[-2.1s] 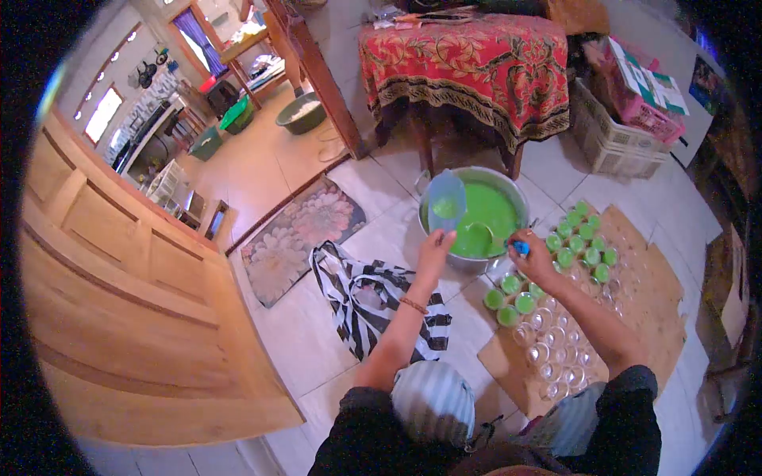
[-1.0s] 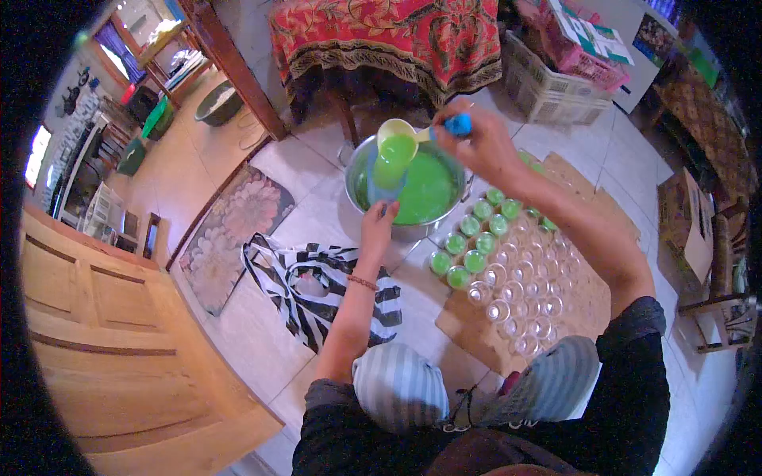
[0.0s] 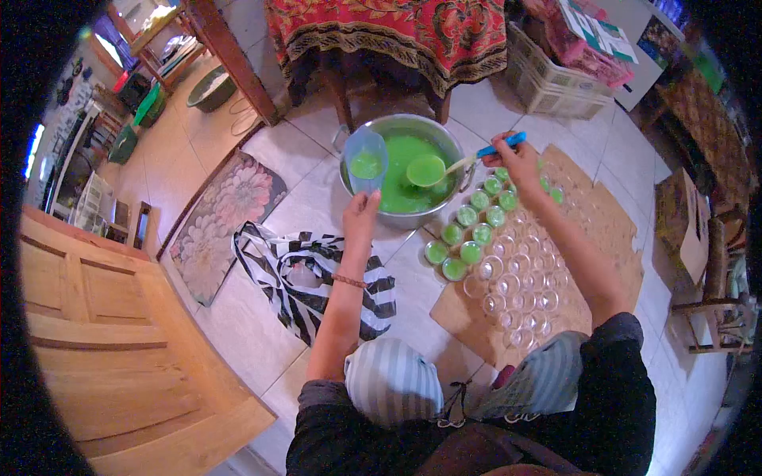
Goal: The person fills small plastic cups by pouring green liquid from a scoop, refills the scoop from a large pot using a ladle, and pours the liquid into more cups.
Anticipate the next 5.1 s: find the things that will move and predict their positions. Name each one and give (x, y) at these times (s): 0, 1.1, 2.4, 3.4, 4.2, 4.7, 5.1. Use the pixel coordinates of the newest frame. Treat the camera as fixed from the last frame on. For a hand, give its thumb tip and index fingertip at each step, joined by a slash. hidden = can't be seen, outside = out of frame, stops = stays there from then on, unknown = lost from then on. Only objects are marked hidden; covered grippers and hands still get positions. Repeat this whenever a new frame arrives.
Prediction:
translucent blue plastic scoop: (366, 161) (375, 161) (501, 162) (587, 226) (567, 233) (570, 234) (573, 233)
cream ladle with blue handle: (461, 164) (440, 152) (456, 181) stops
left hand: (377, 194)/(372, 210) (385, 197)/(378, 213) (491, 221)/(493, 222) (520, 420)/(520, 396) (508, 415)/(505, 391) stops
right hand: (497, 139)/(495, 141) (463, 193)/(456, 181) (496, 202)/(485, 209) (607, 244)/(602, 256) (588, 242)/(584, 248) (593, 242)/(588, 249) (595, 242)/(590, 251)

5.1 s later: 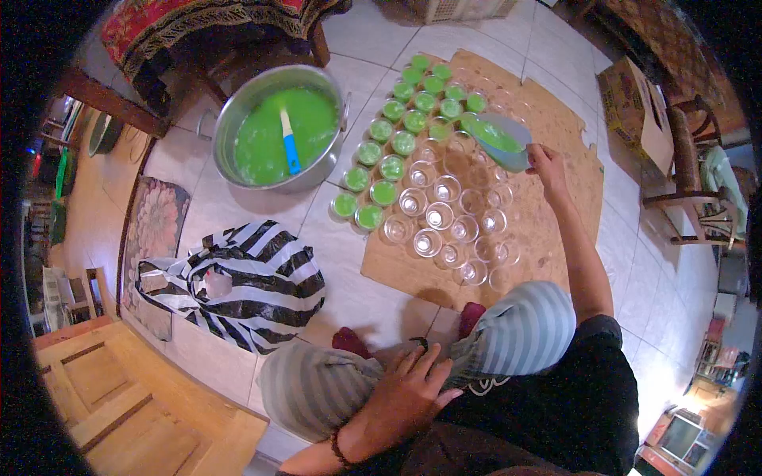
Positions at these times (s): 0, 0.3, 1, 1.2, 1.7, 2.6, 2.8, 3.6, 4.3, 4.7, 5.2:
translucent blue plastic scoop: (501, 140) (499, 141) (498, 143) (497, 143) (497, 143) (504, 138) (510, 145) (519, 162) stops
right hand: (533, 146)/(529, 157) (532, 146)/(529, 158) (528, 146)/(523, 154) (528, 146)/(523, 155) (527, 144)/(524, 157) (541, 147)/(537, 160) (545, 155)/(544, 170) (547, 168)/(542, 175) stops

